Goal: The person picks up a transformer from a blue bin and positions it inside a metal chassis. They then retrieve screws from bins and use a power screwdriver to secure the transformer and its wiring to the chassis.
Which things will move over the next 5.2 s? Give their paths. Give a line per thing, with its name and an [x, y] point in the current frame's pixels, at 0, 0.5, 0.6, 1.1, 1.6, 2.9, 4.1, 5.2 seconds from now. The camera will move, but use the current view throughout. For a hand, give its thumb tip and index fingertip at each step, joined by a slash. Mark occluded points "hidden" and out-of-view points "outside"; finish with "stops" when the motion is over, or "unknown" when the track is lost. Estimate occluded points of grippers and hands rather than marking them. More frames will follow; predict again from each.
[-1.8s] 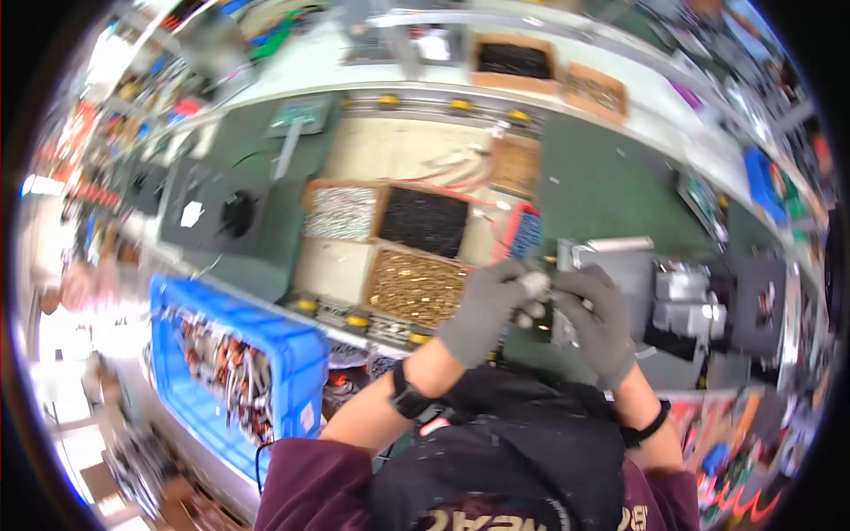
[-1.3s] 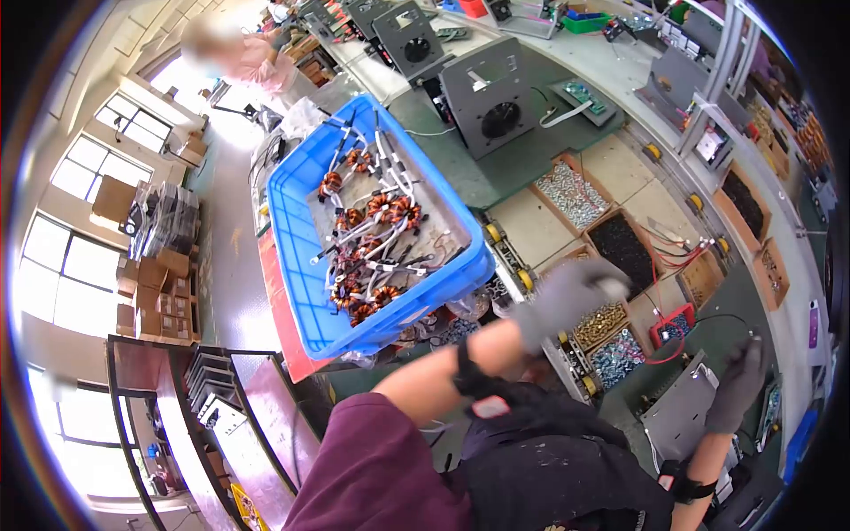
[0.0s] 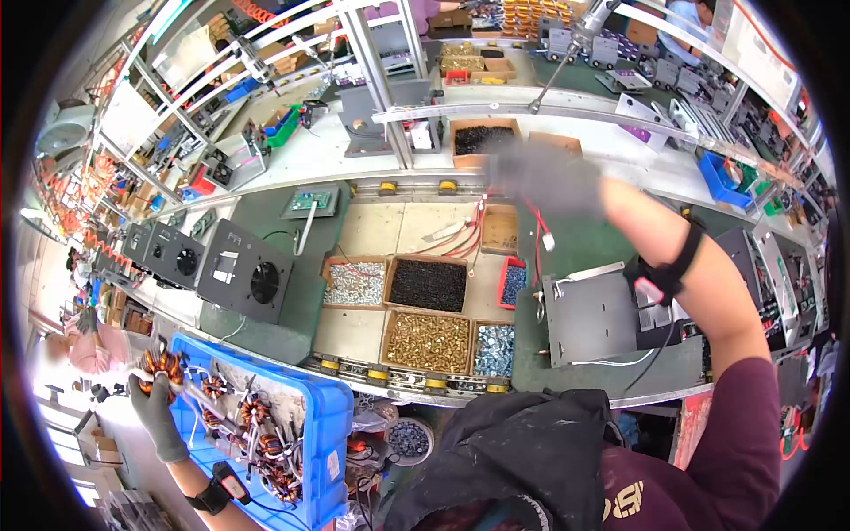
copper toroidal transformer with white leads: [162, 370] [238, 270] [261, 249] [368, 241] [432, 317] [421, 304] [446, 191] [426, 171]
thin black and red wire with ring terminal: [545, 236] [366, 168] [439, 177] [441, 160] [401, 174] [544, 201] [556, 268] [573, 271]
left hand: [156, 376]/[149, 367] [226, 276]/[225, 245] [255, 256]/[252, 229] [366, 245]/[354, 225] [433, 316]/[420, 304] [382, 232]/[360, 212] [393, 208]/[444, 178] [390, 217]/[395, 160]
right hand: [496, 177]/[491, 169] [427, 58]/[412, 43] [418, 45]/[408, 39] outside [427, 31]/[421, 33] [612, 265]/[614, 266] [550, 307]/[535, 316] [534, 329]/[522, 312]

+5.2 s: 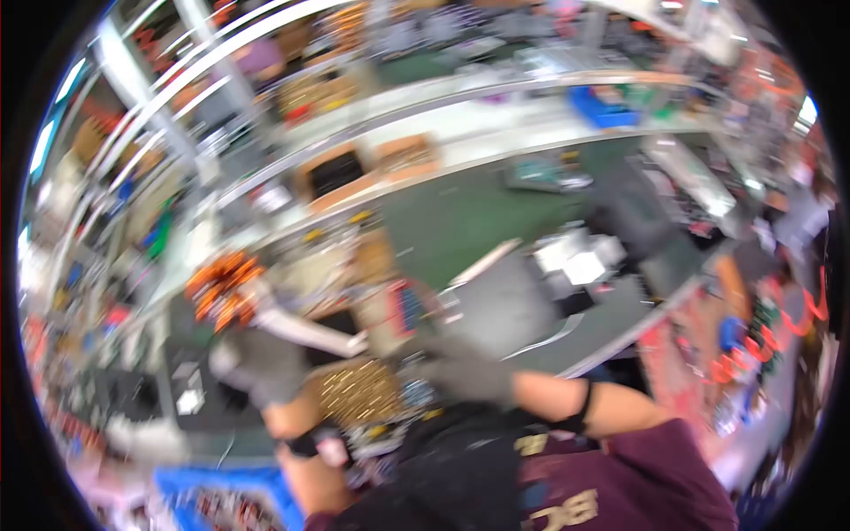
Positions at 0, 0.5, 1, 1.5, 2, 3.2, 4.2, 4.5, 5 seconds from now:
copper toroidal transformer with white leads: [226, 288] [217, 289] [267, 347] [342, 364] [342, 364] [320, 254] [421, 293] [435, 329] [460, 330]
thin black and red wire with ring terminal: [432, 299] [438, 298] [319, 139] [443, 278] [460, 262] [442, 244] [435, 252] [446, 281] [451, 287]
left hand: [219, 343]/[211, 277] [212, 348]/[224, 272] [247, 370]/[271, 326] [333, 364]/[349, 355] [338, 365]/[349, 355] [302, 252]/[314, 236] [440, 301]/[429, 278] [451, 337]/[432, 315] [481, 335]/[466, 316]
right hand: [410, 378]/[397, 361] [417, 357]/[401, 357] [359, 198]/[322, 176] [467, 308]/[452, 293] [482, 303]/[464, 302] [471, 191]/[472, 200] [491, 351]/[482, 344] [511, 376]/[504, 371] [522, 389]/[513, 385]

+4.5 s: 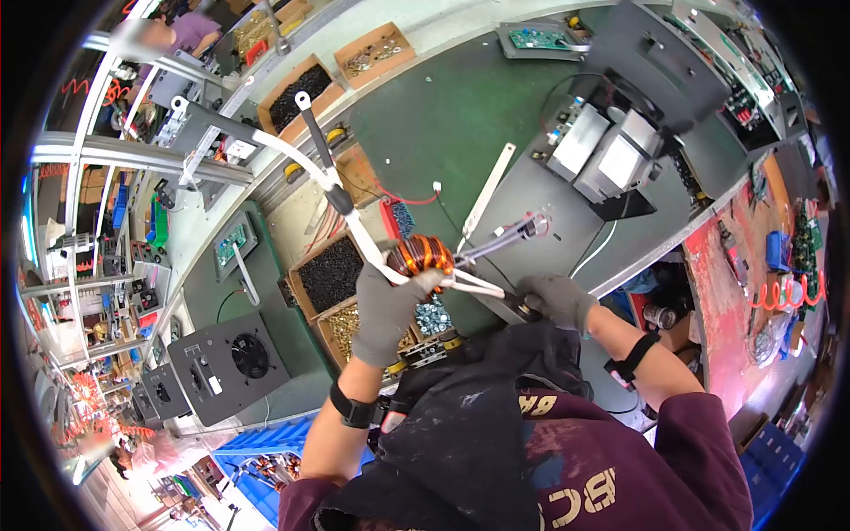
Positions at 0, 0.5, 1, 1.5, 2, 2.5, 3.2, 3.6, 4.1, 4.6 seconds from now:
copper toroidal transformer with white leads: [420, 262] [448, 259] [421, 287] [423, 291] [420, 281] [420, 275] [442, 263] [507, 228] [529, 192] [557, 226]
thin black and red wire with ring terminal: [437, 190] [444, 196] [442, 205] [441, 201] [442, 201] [441, 202] [479, 196] [503, 193] stops
left hand: [435, 276]/[410, 247] [473, 271]/[453, 244] [440, 297]/[437, 278] [430, 304]/[429, 279] [430, 305]/[432, 283] [435, 297]/[432, 266] [447, 288]/[443, 240] [504, 257]/[510, 200] [525, 200]/[536, 162] [542, 248]/[548, 213]
right hand: [530, 301]/[523, 293] [545, 314]/[534, 309] [534, 323]/[527, 320] [522, 317]/[529, 312] [520, 314]/[529, 310] [519, 319]/[532, 315] [558, 277]/[559, 259] [651, 254]/[665, 175] [555, 252]/[543, 248] [587, 306]/[580, 285]

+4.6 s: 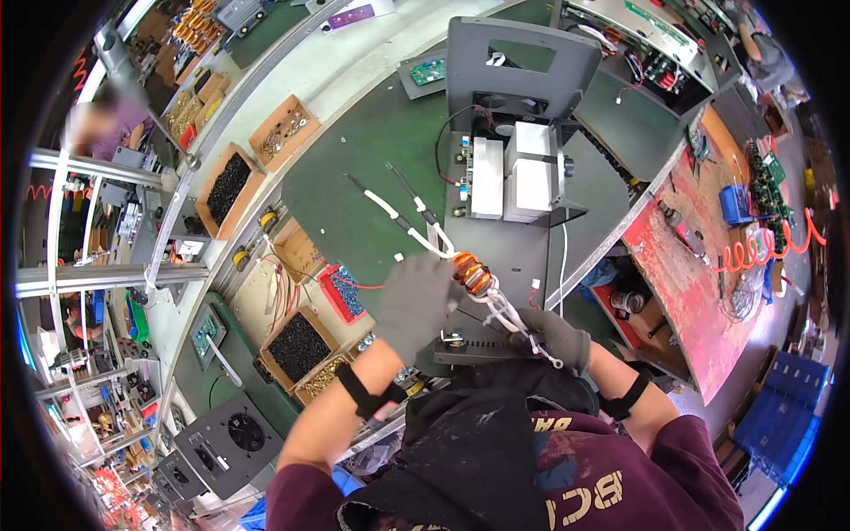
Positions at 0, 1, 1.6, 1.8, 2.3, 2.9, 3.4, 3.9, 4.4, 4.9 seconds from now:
copper toroidal transformer with white leads: [469, 273] [522, 272] [497, 267] [487, 265] [463, 260] [447, 260] stops
dark gray metal chassis with circuit board: [509, 206] [509, 206] [532, 182] [535, 171] [453, 178] [452, 190] stops
red and black power screwdriver: [683, 231] hidden hidden hidden hidden hidden [681, 229] [678, 220] [691, 238] [626, 241]
left hand: [454, 302]/[453, 268] [525, 258]/[521, 251] [522, 260]/[518, 252] [520, 260]/[518, 252] [450, 252]/[449, 238] [311, 366]/[303, 368] [353, 386]/[349, 387] [359, 391]/[357, 395] [331, 336]/[328, 333] [288, 349]/[271, 356]
right hand: [512, 343]/[503, 324] [628, 206]/[618, 190] [568, 116]/[558, 117] [563, 105]/[550, 100] [456, 69]/[458, 58] [625, 192]/[621, 182] [668, 235]/[673, 222] [674, 228]/[679, 222] [681, 217]/[674, 225] [614, 241]/[611, 245]

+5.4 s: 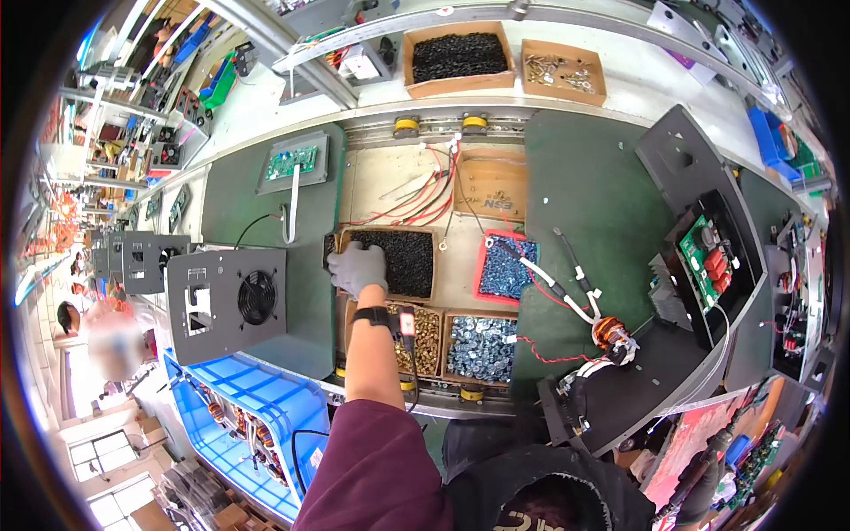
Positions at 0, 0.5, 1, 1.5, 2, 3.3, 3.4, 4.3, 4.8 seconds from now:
copper toroidal transformer with white leads: [612, 337] [612, 337] [612, 337] [612, 337] [612, 337] [612, 337] [612, 337] [630, 344] [634, 348]
red and black power screwdriver: [720, 445] [722, 441] [717, 469] [712, 475] [697, 471] [687, 460] [672, 452] [665, 426] [665, 426]
cardboard box of silver screws: [333, 248] [369, 243] stops
cardboard box of black screws: [393, 262] [464, 263] stops
red tray of blue screws: [507, 267] [527, 264] stops
left hand: [371, 251]/[359, 249] [385, 252]/[366, 247] [356, 260]/[363, 253] [386, 275]/[371, 272] [388, 266]/[396, 272] [636, 328]/[630, 322] [649, 324]/[642, 313] [636, 347]/[638, 321] [639, 351]/[642, 325]
right hand: [715, 454]/[709, 442] [719, 446]/[714, 432] [715, 474]/[706, 455] [698, 493]/[700, 468] [682, 496]/[691, 450] [670, 494]/[679, 452] [655, 485]/[671, 445] [650, 449]/[672, 414] [650, 449]/[671, 412]

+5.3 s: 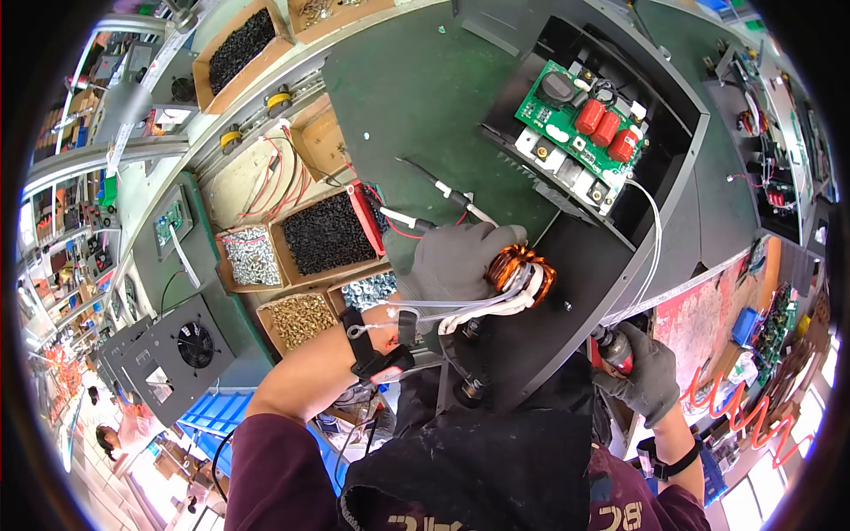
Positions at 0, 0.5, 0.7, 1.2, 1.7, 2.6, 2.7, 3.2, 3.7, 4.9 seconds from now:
red and black power screwdriver: [614, 350] [612, 347] [614, 344] [614, 343] [629, 368] [550, 447] [564, 443] [632, 396] [593, 339] [596, 337]
left hand: [521, 282]/[517, 237] [515, 285]/[515, 238] [519, 282]/[521, 239] [526, 278]/[528, 235] [421, 280]/[431, 240] [458, 422]/[469, 395] [494, 410]/[504, 389] [584, 350]/[589, 295] [525, 295]/[535, 261] [528, 291]/[530, 251]
right hand: [596, 379]/[623, 327] [601, 377]/[623, 322] [601, 371]/[621, 322] [605, 357]/[625, 322] [605, 400]/[644, 345] [532, 480]/[559, 423] [543, 475]/[571, 420] [621, 431]/[628, 379] [591, 378]/[595, 327] [594, 371]/[600, 323]

